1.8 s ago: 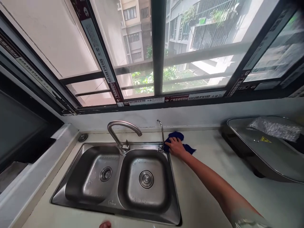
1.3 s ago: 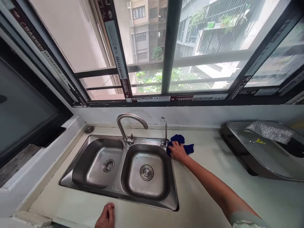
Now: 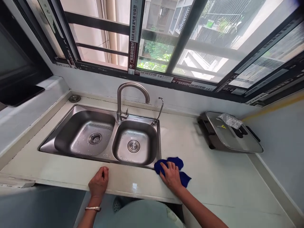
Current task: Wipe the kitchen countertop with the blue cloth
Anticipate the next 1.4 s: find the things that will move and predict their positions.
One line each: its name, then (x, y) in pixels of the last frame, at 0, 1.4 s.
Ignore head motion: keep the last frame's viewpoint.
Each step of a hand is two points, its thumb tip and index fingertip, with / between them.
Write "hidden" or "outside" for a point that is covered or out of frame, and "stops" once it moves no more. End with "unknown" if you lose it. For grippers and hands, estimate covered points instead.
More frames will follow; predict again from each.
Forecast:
blue cloth: (172, 170) (170, 123)
right hand: (162, 171)/(161, 163) (159, 122)/(162, 120)

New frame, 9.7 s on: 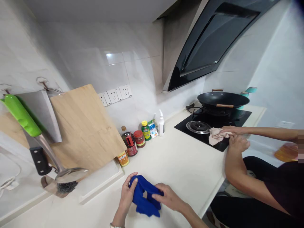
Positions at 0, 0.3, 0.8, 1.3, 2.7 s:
blue cloth: (145, 195) (150, 185) (155, 203) (160, 202) (149, 194)
left hand: (137, 178)/(137, 174) (137, 180)/(137, 176) (135, 206)/(136, 203) (158, 210)/(157, 207) (138, 212)/(136, 210)
right hand: (153, 195)/(153, 196) (166, 174)/(160, 168) (182, 204)/(174, 199) (175, 208)/(178, 225) (164, 202)/(171, 206)

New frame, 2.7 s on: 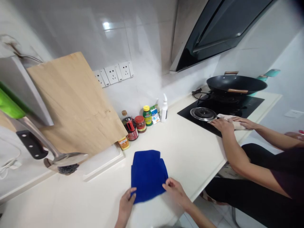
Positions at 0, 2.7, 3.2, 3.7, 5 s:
blue cloth: (148, 176) (149, 161) (158, 157) (150, 143) (147, 158)
right hand: (163, 184)/(169, 187) (136, 166)/(133, 156) (150, 159)/(144, 150) (141, 144)/(140, 137) (136, 160)/(134, 151)

